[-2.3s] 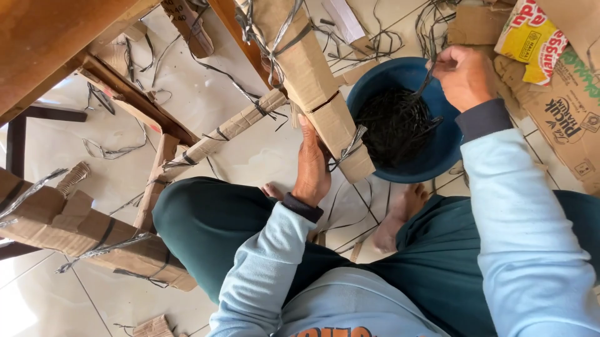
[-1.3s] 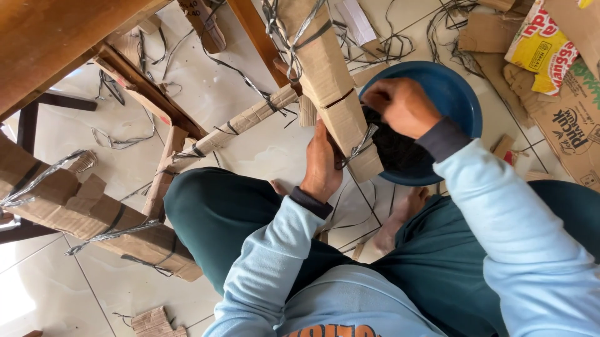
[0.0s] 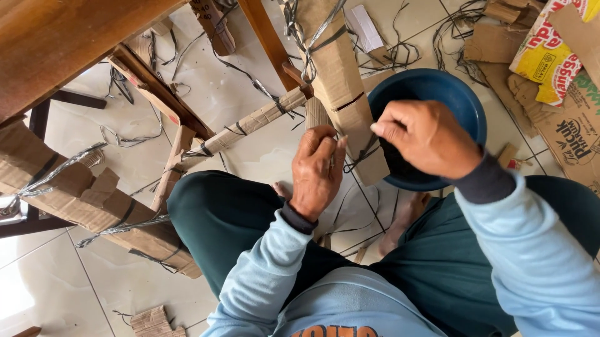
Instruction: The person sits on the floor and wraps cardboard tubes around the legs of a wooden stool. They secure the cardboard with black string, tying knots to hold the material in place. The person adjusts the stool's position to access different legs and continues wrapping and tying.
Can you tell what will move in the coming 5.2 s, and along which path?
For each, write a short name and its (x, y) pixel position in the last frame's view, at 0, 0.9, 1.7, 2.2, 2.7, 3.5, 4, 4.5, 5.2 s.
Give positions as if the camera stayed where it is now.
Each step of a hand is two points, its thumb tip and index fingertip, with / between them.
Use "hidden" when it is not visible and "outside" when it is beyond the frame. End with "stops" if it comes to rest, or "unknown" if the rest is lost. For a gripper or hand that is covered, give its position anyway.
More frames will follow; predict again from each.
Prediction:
piece of black string: (361, 134) (362, 122) (362, 135) (359, 133) (355, 144) (352, 137) (356, 140) (360, 132) (374, 130)
left hand: (345, 139)/(339, 154) (363, 144)/(361, 137) (358, 136)/(355, 137) (350, 130)/(341, 123) (341, 147)/(350, 133) (355, 144)/(354, 140) (358, 147)/(358, 152) (349, 145)/(354, 149) (371, 133)/(372, 132)
right hand: (373, 127)/(382, 137) (361, 142)/(366, 150) (367, 131)/(369, 138) (369, 136)/(360, 137) (369, 136)/(371, 138) (359, 136)/(367, 142) (360, 133)/(371, 139) (369, 115)/(387, 126) (378, 127)/(383, 138)

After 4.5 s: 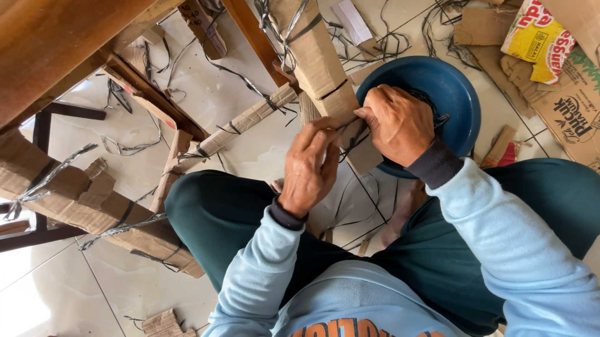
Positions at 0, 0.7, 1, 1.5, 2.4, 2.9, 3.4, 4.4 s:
piece of black string: (347, 124) (360, 121) (362, 121) (358, 121) (345, 114) (348, 115) (350, 113) (349, 119)
left hand: (336, 137)/(340, 141) (357, 125)/(358, 124) (354, 127)/(359, 126) (353, 126)/(360, 123) (345, 126)/(336, 105) (347, 127)/(339, 109) (346, 124)/(332, 108) (338, 129)/(331, 111)
right hand: (355, 107)/(374, 117) (365, 118)/(371, 129) (368, 111)/(369, 119) (356, 112)/(358, 114) (359, 118)/(350, 121) (355, 117)/(353, 111) (355, 115)/(357, 112) (358, 117)/(359, 112)

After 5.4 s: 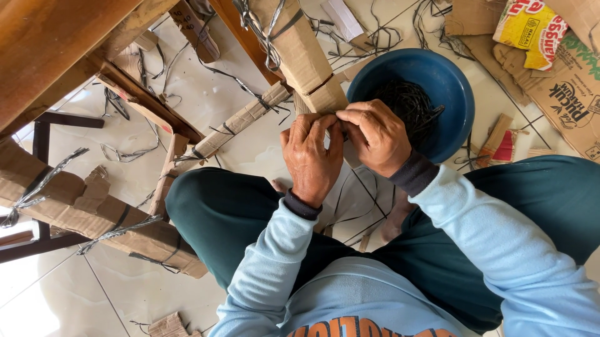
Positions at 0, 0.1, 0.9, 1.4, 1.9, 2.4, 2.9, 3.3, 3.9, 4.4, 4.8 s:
left hand: (334, 120)/(337, 123) (334, 122)/(337, 124) (331, 124)/(326, 134) (337, 123)/(338, 124) (336, 123)/(339, 123) (333, 127)/(336, 126) (331, 128)/(334, 127) (334, 132)/(335, 129) (334, 132)/(337, 131) (343, 122)/(325, 128) (337, 122)/(325, 129)
right hand: (344, 114)/(337, 111) (345, 114)/(336, 112) (343, 114)/(343, 115) (341, 116)/(341, 119) (342, 117)/(341, 118) (344, 118)/(349, 120) (349, 112)/(353, 117) (352, 108)/(357, 111) (358, 108)/(360, 111) stops

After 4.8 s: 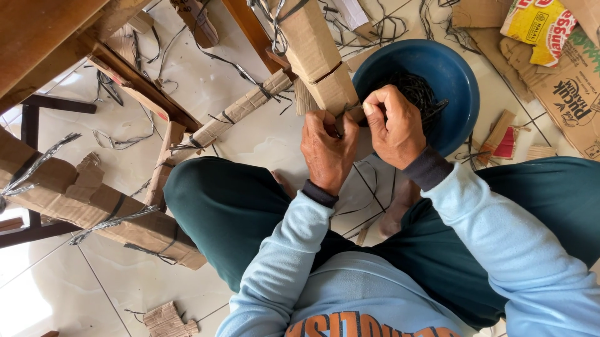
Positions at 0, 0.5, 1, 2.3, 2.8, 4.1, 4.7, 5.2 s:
wooden chair with cardboard-wrapped legs: (172, 78) (172, 78) (172, 78) (172, 78) (172, 78) (141, 58) (140, 53) (157, 56)
piece of black string: (348, 108) (346, 110) (335, 101) (335, 101) (335, 101) (335, 101) (324, 122) (341, 121)
left hand: (344, 116)/(331, 123) (345, 116)/(331, 125) (349, 138)/(323, 129) (312, 147)/(286, 129) (221, 187)/(194, 162) (111, 223)/(75, 234) (100, 216)/(99, 236) (123, 203)/(108, 225)
right hand: (368, 103)/(369, 106) (356, 103)/(360, 111) (363, 130)/(376, 119) (332, 142)/(333, 132) (397, 42)/(400, 18) (496, 58)/(505, 51) outside/(221, 6) outside/(255, 4)

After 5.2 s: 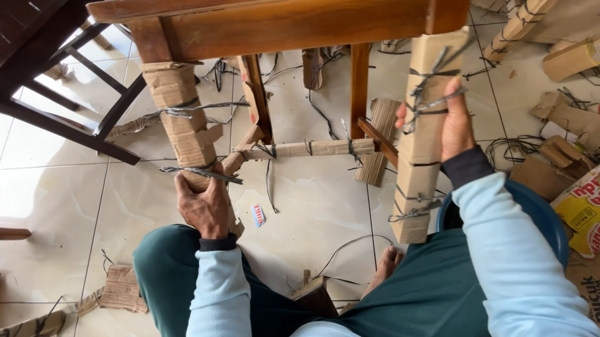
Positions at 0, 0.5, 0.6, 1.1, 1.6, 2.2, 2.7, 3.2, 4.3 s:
wooden chair with cardboard-wrapped legs: (291, 80) (329, 89) (334, 90) (311, 97) (249, 95) (247, 97) (242, 108) (253, 110) (281, 114)
piece of black string: (418, 198) (437, 224) (435, 225) (407, 243) (320, 273) (256, 282) (238, 279) (228, 293) (205, 283)
left hand: (221, 163)/(195, 172) (238, 177)/(220, 187) (238, 177)/(219, 185) (202, 169)/(194, 183) (145, 153)/(127, 157) (191, 156)/(187, 110) (245, 193)/(199, 126) (225, 205)/(187, 136) (207, 195)/(185, 125)
right hand: (457, 73)/(407, 93) (501, 107)/(449, 114) (502, 111)/(451, 117) (485, 121)/(416, 120) (357, 143)/(330, 106) (250, 164)/(243, 105) (425, 37)/(425, 37) (400, 59)/(371, 74) (434, 93)/(403, 106)

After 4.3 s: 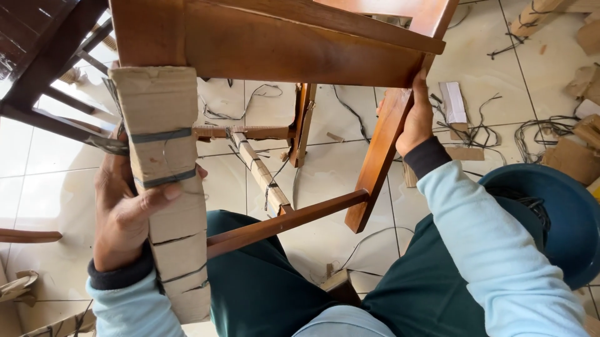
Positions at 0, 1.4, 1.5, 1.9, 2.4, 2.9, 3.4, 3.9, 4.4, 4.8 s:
wooden chair with cardboard-wrapped legs: (267, 103) (271, 104) (272, 104) (276, 107) (279, 114) (277, 122) (278, 126) (293, 122) (300, 114) (301, 108)
piece of black string: (184, 275) (197, 274) (195, 273) (202, 270) (210, 265) (213, 272) (213, 277) (218, 271) (220, 259) (223, 253)
left hand: (183, 189)/(160, 120) (168, 195)/(180, 189) (167, 197)/(180, 187) (175, 203)/(187, 187) (183, 205)/(197, 196) (191, 207)/(202, 199) (197, 199)/(195, 218) (206, 205)/(212, 199) (205, 196)/(211, 188) (206, 198)/(210, 193)
right hand: (424, 72)/(394, 88) (452, 61)/(415, 77) (453, 59)/(419, 78) (447, 66)/(418, 80) (438, 70)/(412, 84) (439, 71)/(411, 86) (442, 74)/(410, 101) (467, 91)/(431, 105) (476, 81)/(437, 103) (468, 81)/(434, 106)

